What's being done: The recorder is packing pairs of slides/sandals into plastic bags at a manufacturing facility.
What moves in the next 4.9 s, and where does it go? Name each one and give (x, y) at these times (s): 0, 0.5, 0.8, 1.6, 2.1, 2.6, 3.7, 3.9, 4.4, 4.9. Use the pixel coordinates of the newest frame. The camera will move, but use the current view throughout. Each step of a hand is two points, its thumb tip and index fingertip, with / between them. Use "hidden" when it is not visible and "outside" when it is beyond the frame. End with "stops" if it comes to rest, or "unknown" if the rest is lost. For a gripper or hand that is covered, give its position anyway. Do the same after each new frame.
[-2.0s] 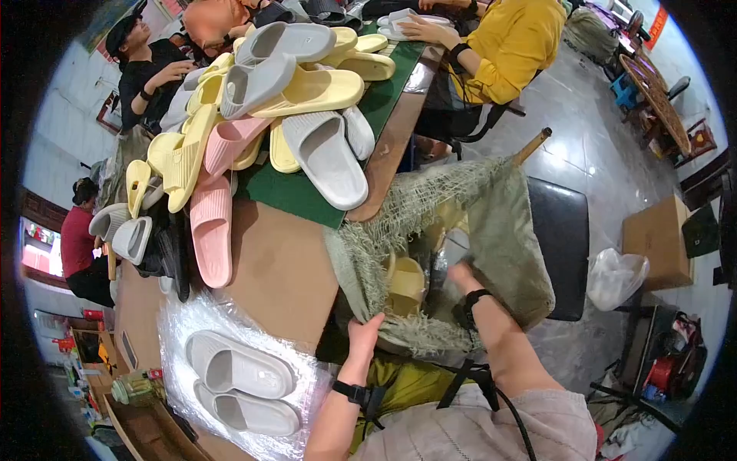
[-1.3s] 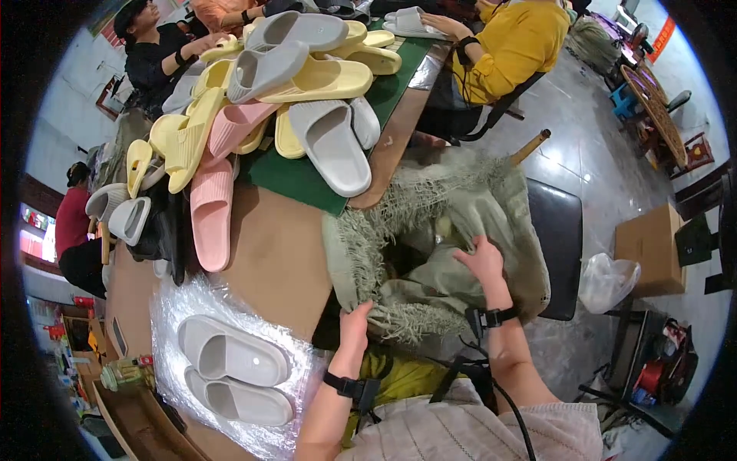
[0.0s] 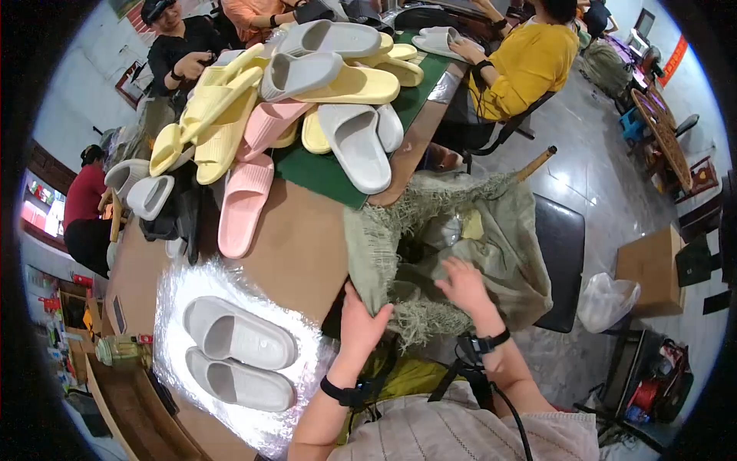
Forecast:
green woven sack: (443, 254) (437, 269) stops
left hand: (390, 308)/(355, 281) (353, 444)/(348, 403) outside (348, 432)/(362, 428) (351, 441)/(365, 435) (334, 432)/(337, 431) (329, 453)/(331, 454) (328, 451)/(330, 452) (335, 455)/(338, 456) outside
right hand: (442, 282)/(449, 260) (438, 269)/(438, 255) (374, 295)/(375, 291) (411, 296)/(415, 294) (395, 314)/(398, 312) (384, 315)/(386, 313) (430, 321)/(434, 314) (424, 317)/(429, 310) (431, 322)/(436, 316) (428, 327)/(432, 320)

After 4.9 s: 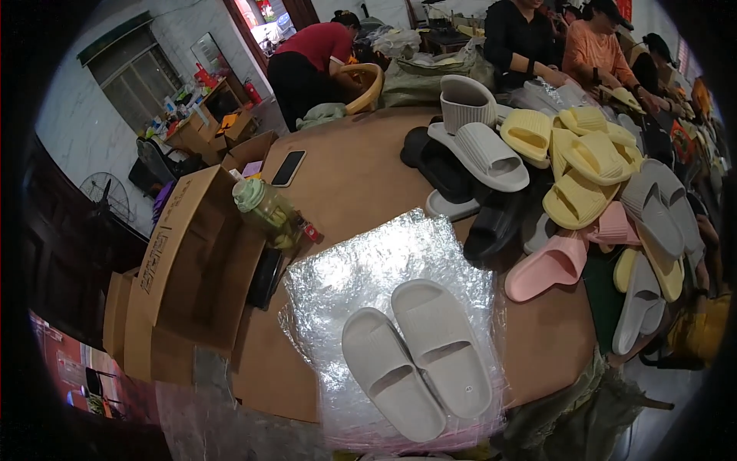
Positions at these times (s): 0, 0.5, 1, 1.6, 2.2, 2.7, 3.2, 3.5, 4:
left hand: outside outside outside (395, 453)/(397, 454) outside/(366, 453) outside outside (290, 446)/(286, 432) outside/(303, 457)
right hand: (501, 436)/(506, 433) (499, 434)/(505, 430) (500, 434)/(506, 429) (514, 410)/(520, 405) outside outside outside outside outside

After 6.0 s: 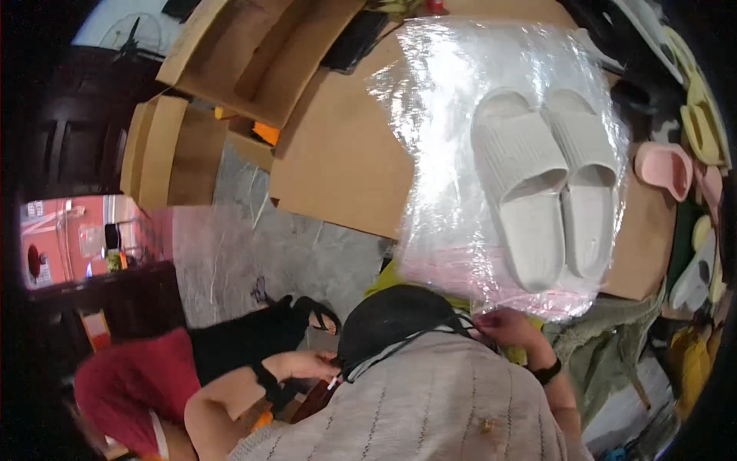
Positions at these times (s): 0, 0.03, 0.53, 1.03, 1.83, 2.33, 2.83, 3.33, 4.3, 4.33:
left hand: (341, 375)/(347, 372) (338, 379)/(344, 377) (322, 343)/(325, 342) (470, 114)/(483, 94) (437, 137)/(439, 113) (441, 138)/(442, 117) (440, 134)/(441, 114) (442, 136)/(443, 117) stops
right hand: (477, 329)/(474, 321) (471, 326)/(468, 320) (478, 333)/(483, 315) (621, 256)/(620, 249) (610, 214)/(611, 214) stops

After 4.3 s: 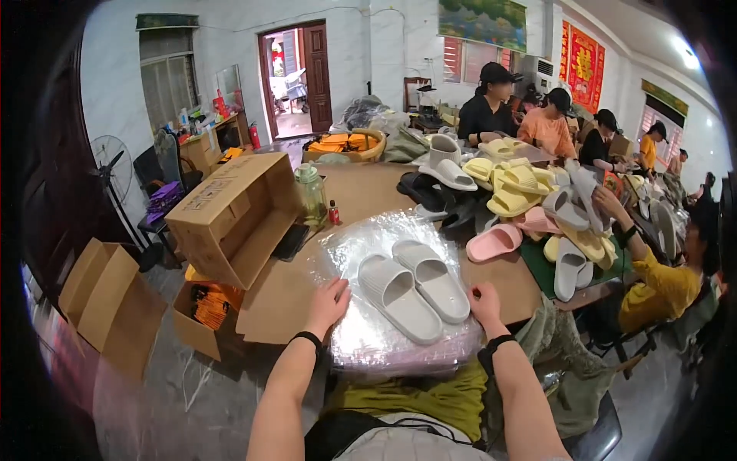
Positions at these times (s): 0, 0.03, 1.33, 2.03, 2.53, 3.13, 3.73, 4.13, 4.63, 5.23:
left hand: (348, 292)/(345, 282) (348, 291)/(345, 281) (353, 293)/(349, 280) (346, 302)/(343, 286) (347, 299)/(344, 284) (347, 296)/(344, 284) (341, 293)/(339, 282) (339, 291)/(337, 280) (338, 290)/(337, 279) (327, 282)/(329, 273)
right hand: (469, 291)/(473, 292) (470, 290)/(474, 292) (524, 400)/(503, 408) (559, 355)/(556, 358) (532, 422)/(506, 434) (393, 374)/(395, 372) (451, 313)/(453, 316) (461, 301)/(463, 302) (465, 289)/(469, 289) (472, 295)/(476, 294)

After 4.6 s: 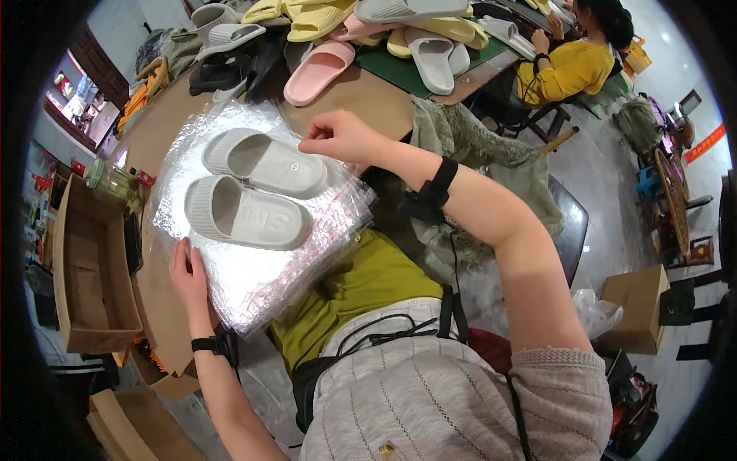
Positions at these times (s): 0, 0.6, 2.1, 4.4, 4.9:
left hand: (192, 252)/(184, 241) (178, 255)/(173, 244) (318, 192)/(323, 192) (292, 240)/(300, 234) (285, 198)/(296, 182)
right hand: (300, 150)/(308, 146) (313, 151)/(320, 146) (293, 184)/(287, 187) (240, 119)/(236, 101) (323, 212)/(313, 211)

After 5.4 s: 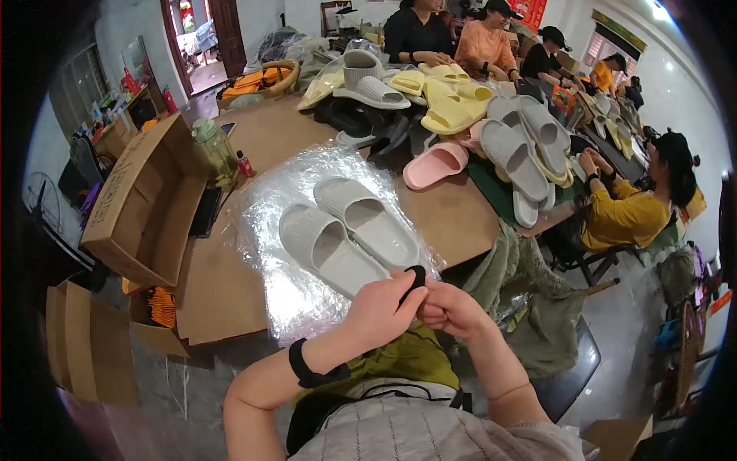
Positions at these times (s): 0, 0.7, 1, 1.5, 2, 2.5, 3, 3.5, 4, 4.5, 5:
left hand: (420, 291)/(413, 290) (437, 299)/(434, 292) (432, 296)/(430, 284) (428, 296)/(420, 300) (459, 306)/(454, 294) (458, 322)/(455, 307) (458, 319)/(454, 315) (397, 285)/(402, 276) (434, 338)/(442, 335) (403, 318)/(433, 320) (444, 334)/(444, 314)
right hand: (419, 297)/(410, 298) (436, 289)/(435, 248) (414, 283)/(439, 231) (417, 246)/(431, 215) (394, 235)/(400, 213) (426, 186)/(424, 189) (366, 243)/(365, 240) (357, 244)/(363, 241) (280, 364)/(288, 363) (395, 174)/(400, 172) (406, 178)/(403, 174)

